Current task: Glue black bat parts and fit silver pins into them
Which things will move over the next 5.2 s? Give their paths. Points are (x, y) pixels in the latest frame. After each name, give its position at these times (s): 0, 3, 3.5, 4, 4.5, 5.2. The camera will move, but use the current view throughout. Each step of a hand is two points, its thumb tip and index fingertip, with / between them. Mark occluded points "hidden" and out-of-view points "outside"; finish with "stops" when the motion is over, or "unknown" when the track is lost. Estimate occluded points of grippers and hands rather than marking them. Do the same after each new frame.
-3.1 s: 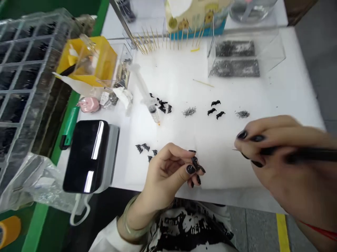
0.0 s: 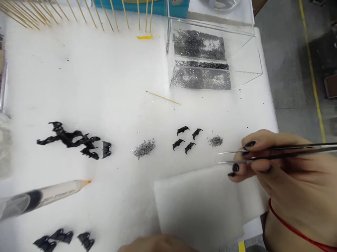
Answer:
black bat part: hidden (179, 243) (179, 245) (181, 249) (173, 245) (177, 244)

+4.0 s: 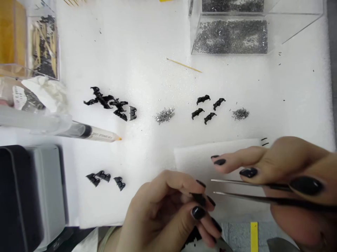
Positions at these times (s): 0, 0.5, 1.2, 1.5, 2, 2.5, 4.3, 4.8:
metal tweezers: hidden (260, 182) (268, 183) (269, 182) (267, 177) (265, 178) (294, 150) (224, 106)
black bat part: (199, 199) (190, 195) (194, 195) (196, 196) (195, 196) (196, 197) (196, 197) (212, 208)
left hand: (197, 200)/(201, 188) (200, 198)/(183, 199) (203, 193)/(183, 198) (203, 195)/(183, 202) (202, 194)/(183, 202) (204, 195)/(184, 201) (198, 199)/(191, 195) (205, 230)/(211, 204)

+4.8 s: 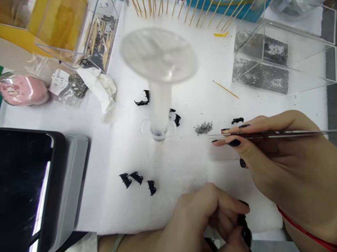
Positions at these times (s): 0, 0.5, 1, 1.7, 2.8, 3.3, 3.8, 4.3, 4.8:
metal tweezers: (279, 134) (266, 135) (263, 168) (269, 134) hidden (325, 184) (330, 188) (332, 191) (331, 193)
black bat part: (243, 221) (245, 225) (243, 222) (244, 222) (236, 206) (237, 205) (241, 204) (235, 202) (235, 202)
left hand: (236, 243)/(244, 218) (237, 249)/(246, 220) (234, 245)/(242, 218) (238, 246)/(245, 221) (232, 208)/(238, 204) (249, 209)/(231, 201) (258, 206)/(232, 206) (248, 203)/(227, 204) (250, 204)/(226, 203)
right hand: (230, 134)/(240, 135) (227, 137)/(245, 134) (225, 157)/(230, 165) (221, 136)/(236, 138) unknown

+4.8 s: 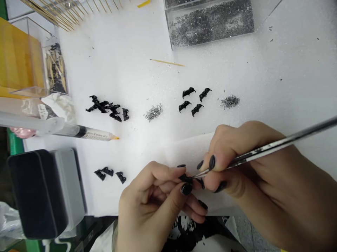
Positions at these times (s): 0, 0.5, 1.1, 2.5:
metal tweezers: (269, 148) (266, 140) (266, 137) (262, 130)
black bat part: (186, 179) (187, 181) (189, 183) (192, 186)
left hand: (196, 178)/(182, 181) (197, 180)/(182, 183) (197, 182)/(181, 189) (192, 185)/(185, 196)
right hand: (206, 166)/(214, 174) (213, 165)/(220, 168) (211, 160)/(220, 169) (206, 153)/(210, 161)

